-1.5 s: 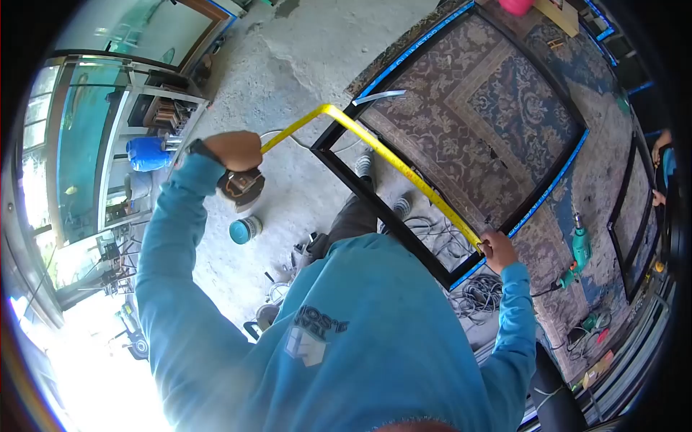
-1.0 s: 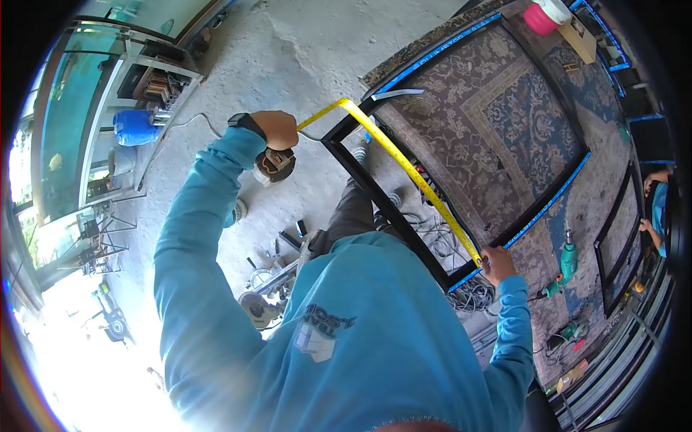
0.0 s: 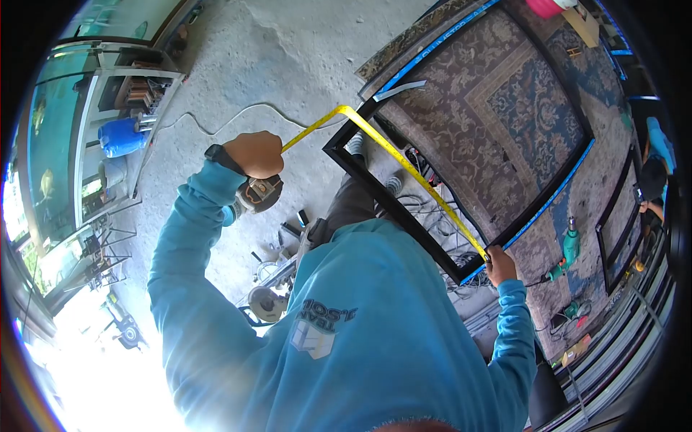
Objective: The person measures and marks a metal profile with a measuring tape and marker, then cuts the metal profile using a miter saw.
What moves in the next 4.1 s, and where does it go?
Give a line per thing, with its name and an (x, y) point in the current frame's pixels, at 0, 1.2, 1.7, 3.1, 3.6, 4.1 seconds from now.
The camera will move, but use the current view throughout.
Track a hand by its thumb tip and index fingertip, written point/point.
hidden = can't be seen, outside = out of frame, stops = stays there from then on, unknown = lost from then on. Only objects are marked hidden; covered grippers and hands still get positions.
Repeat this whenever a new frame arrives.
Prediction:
yellow tape measure: (259, 192) (269, 203) (262, 185) (214, 279) (228, 271) (229, 302)
left hand: (270, 159)/(267, 159) (267, 169)/(264, 170) (268, 157)/(262, 153) (195, 279)/(215, 284) (215, 276)/(227, 269) (239, 309)/(241, 304)
right hand: (489, 264)/(490, 253) (489, 263)/(487, 252) (487, 263)/(492, 259) (163, 222)/(166, 217) (180, 282)/(181, 278) (232, 305)/(239, 297)

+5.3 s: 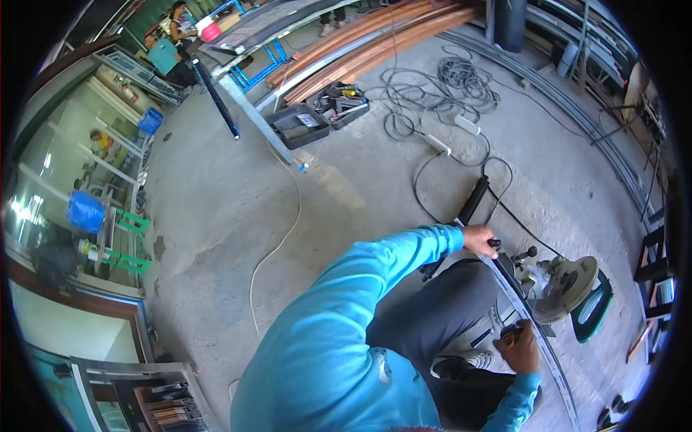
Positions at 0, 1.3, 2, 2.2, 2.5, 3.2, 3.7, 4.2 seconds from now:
yellow tape measure: (510, 335) hidden hidden hidden (482, 305) stops
black marker: (494, 243) hidden (130, 414) outside (278, 384) (531, 264) stops
left hand: (492, 258)/(488, 252) (482, 260)/(480, 252) outside unknown
right hand: (499, 342)/(522, 323) (476, 294)/(485, 281) (479, 301)/(484, 292) (476, 304)/(479, 297) (472, 312)/(480, 300) (469, 319)/(481, 306) stops

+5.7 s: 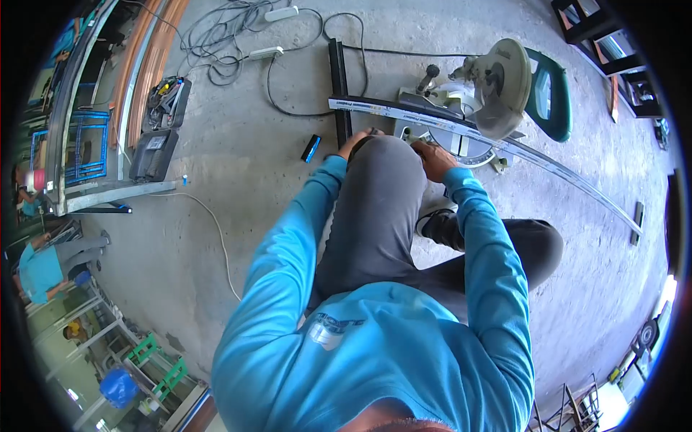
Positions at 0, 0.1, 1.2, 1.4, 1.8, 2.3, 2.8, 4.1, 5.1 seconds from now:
yellow tape measure: hidden hidden (468, 135) (465, 137) (459, 132) (447, 135) (442, 133) stops
black marker: hidden hidden hidden hidden hidden hidden (379, 84) (395, 90) (394, 92)
long black metal profile: (476, 132) (476, 132) (461, 125) (456, 125) (434, 113) (429, 121) (426, 113) stops
left hand: (373, 150)/(370, 147) (381, 157)/(379, 153) (396, 111)/(397, 103) (380, 110)/(383, 101) (326, 98)/(327, 88) (323, 106)/(319, 100) (390, 80)/(389, 96) (405, 100)/(403, 100) (403, 102)/(401, 100)
right hand: (410, 164)/(413, 147) (408, 159)/(408, 143) (466, 144)/(464, 127) (465, 144)/(459, 126) (461, 139)/(455, 120) (448, 140)/(440, 121) (443, 137)/(435, 120) stops

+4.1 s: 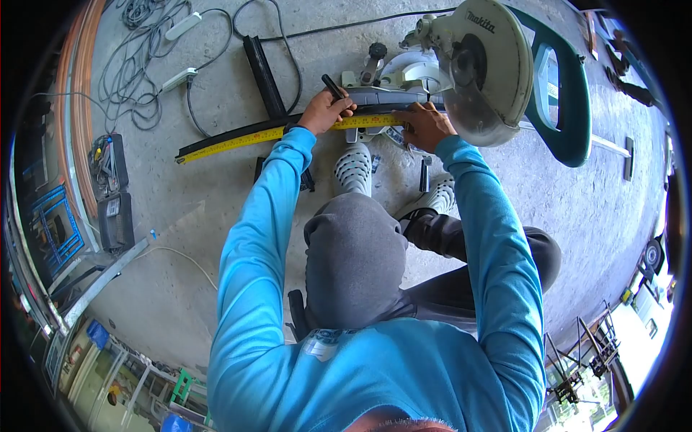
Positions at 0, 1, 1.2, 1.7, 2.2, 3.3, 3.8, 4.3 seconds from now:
yellow tape measure: (404, 127) (406, 128) (405, 128) (401, 125) (352, 163) hidden (399, 201) (399, 201)
long black metal profile: (384, 109) (384, 109) (384, 109) (385, 114) (461, 126) (419, 108) (424, 103) (425, 106)
left hand: (349, 99)/(347, 97) (348, 102)/(345, 99) (349, 101)/(345, 98) (328, 111)/(329, 113) (260, 153)/(265, 150) (335, 122)/(315, 95) (365, 112)/(338, 86) (380, 122)/(392, 109)
right hand: (409, 131)/(396, 112) (409, 133)/(395, 114) (409, 133)/(395, 114) (408, 132)/(394, 114) (356, 176)/(352, 146) (488, 188)/(491, 159) (557, 46)/(568, 57) (547, 54)/(578, 60)

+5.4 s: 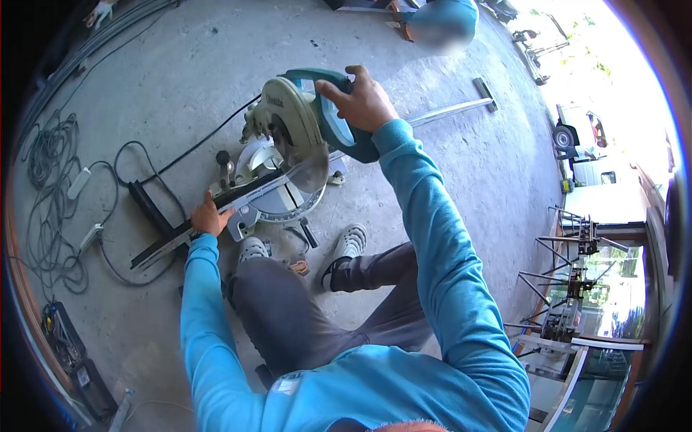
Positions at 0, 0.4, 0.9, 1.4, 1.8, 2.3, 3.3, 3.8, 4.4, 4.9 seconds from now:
miter saw with teal handle: (297, 132) (301, 144) (300, 153) (301, 152) (301, 151) (301, 154) stops
right hand: (320, 86)/(355, 71) (342, 102)/(340, 119) (360, 134)/(343, 148) (362, 132)/(339, 148) (360, 131)/(340, 155) (360, 146)/(340, 165) (360, 150)/(340, 168) stops

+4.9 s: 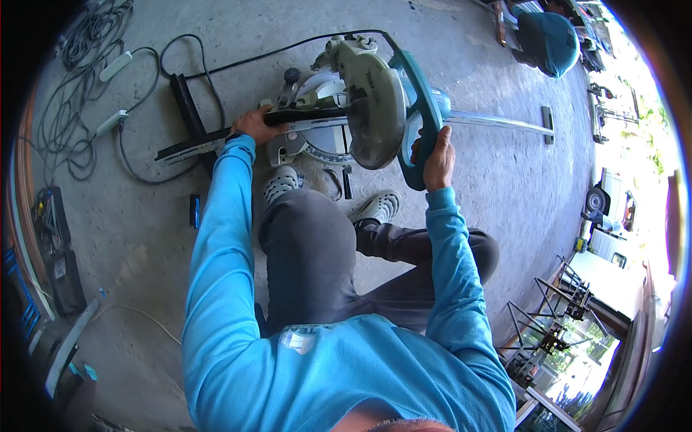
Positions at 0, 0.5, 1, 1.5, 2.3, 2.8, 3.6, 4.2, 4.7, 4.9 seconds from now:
long black metal profile: (335, 117) (327, 118) (312, 113) (314, 112) (312, 112) (306, 110) (328, 120) (491, 181) stops
short black metal profile piece: hidden hidden hidden hidden hidden hidden hidden (344, 289) (420, 339) (416, 317)
miter saw with teal handle: (375, 105) (372, 103) (382, 109) (382, 109) (378, 109) (376, 108) (399, 82) (438, 146) stops
left hand: (286, 129)/(267, 106) (284, 129)/(270, 111) (286, 128)/(274, 111) (288, 128)/(275, 112) (283, 127)/(273, 108) (281, 127)/(272, 107) (276, 143)/(252, 126) (258, 279)/(244, 245) (405, 355)/(407, 366) (403, 333)/(400, 346)
right hand: (452, 128)/(420, 136) (422, 147)/(424, 137) (445, 147)/(427, 149) (440, 151)/(424, 154) (434, 153)/(419, 152) (433, 158)/(419, 156) (491, 62)/(497, 53) (388, 380)/(477, 289) (395, 362)/(411, 299) (390, 340)/(402, 273)

